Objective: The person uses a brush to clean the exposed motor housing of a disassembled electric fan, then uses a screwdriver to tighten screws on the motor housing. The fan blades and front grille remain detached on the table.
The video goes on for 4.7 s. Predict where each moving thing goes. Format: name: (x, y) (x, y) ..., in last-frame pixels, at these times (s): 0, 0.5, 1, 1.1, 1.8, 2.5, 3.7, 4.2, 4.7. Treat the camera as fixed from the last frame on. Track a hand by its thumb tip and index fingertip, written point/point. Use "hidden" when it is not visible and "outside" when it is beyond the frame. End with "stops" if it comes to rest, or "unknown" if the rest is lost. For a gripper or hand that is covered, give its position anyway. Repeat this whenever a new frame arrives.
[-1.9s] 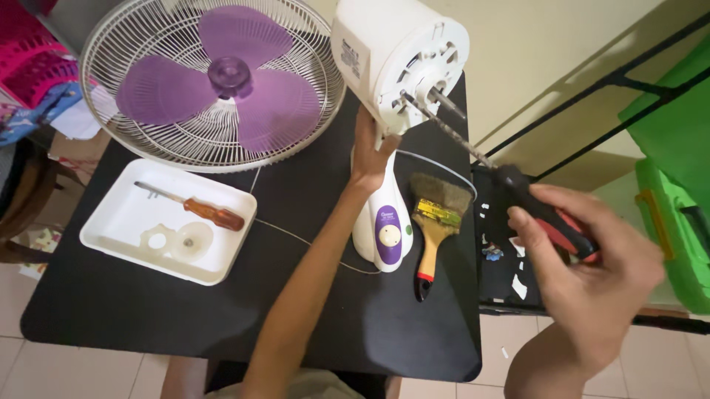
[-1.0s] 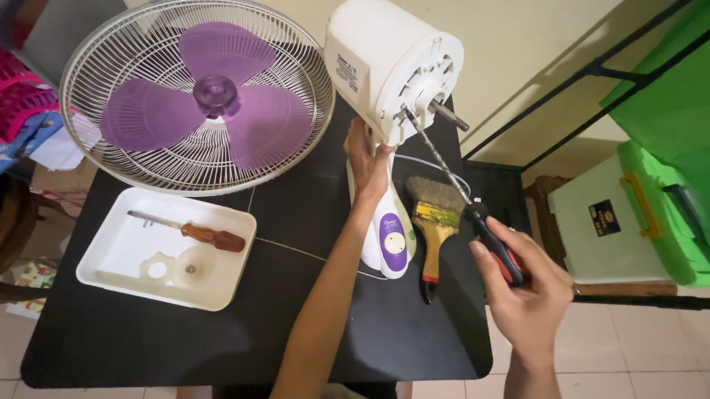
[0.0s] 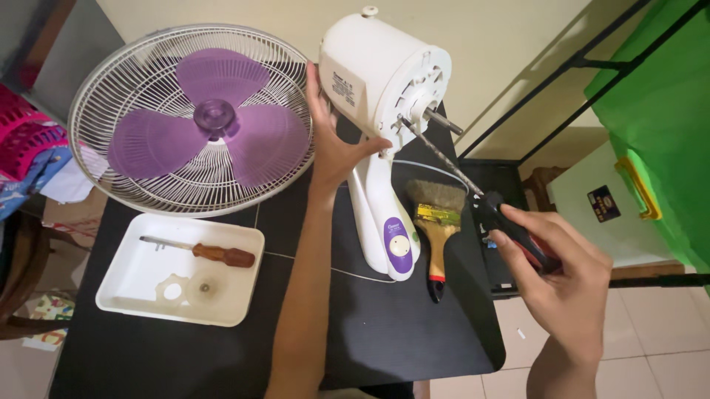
black and red screwdriver: (488, 204) (484, 204) (485, 202) (487, 205) (490, 202) (499, 199) (512, 193) (507, 201) (507, 199)
left hand: (392, 148)/(308, 62) (390, 139)/(319, 50) (393, 130)/(330, 47) (395, 134)/(334, 51) (392, 135)/(337, 49) (393, 136)/(334, 53) (399, 141)/(336, 51) stops
right hand: (496, 234)/(509, 206) (493, 236)/(503, 209) (494, 234)/(506, 205) (499, 233)/(514, 203) (499, 218)/(518, 201) (520, 233)/(540, 208) (546, 230)/(572, 201) (545, 228)/(545, 202) (544, 244)/(553, 216)

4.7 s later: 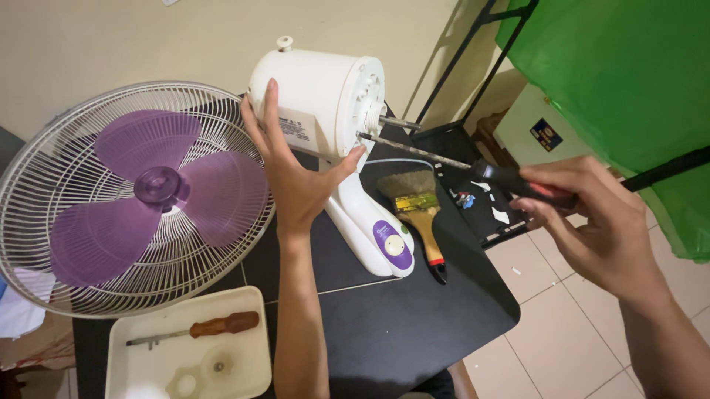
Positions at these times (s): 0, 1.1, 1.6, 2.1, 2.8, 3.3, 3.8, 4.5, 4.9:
black and red screwdriver: (483, 171) (482, 177) (482, 168) (482, 168) (480, 173) (480, 176) (476, 184) (466, 195) (472, 188)
right hand: (529, 201)/(530, 174) (543, 184)/(545, 160) (533, 189)/(553, 155) (524, 188)/(520, 164) (512, 199)/(503, 169) (517, 200)/(517, 174) (502, 213)/(505, 178) (491, 225)/(487, 196) (494, 216)/(502, 189)

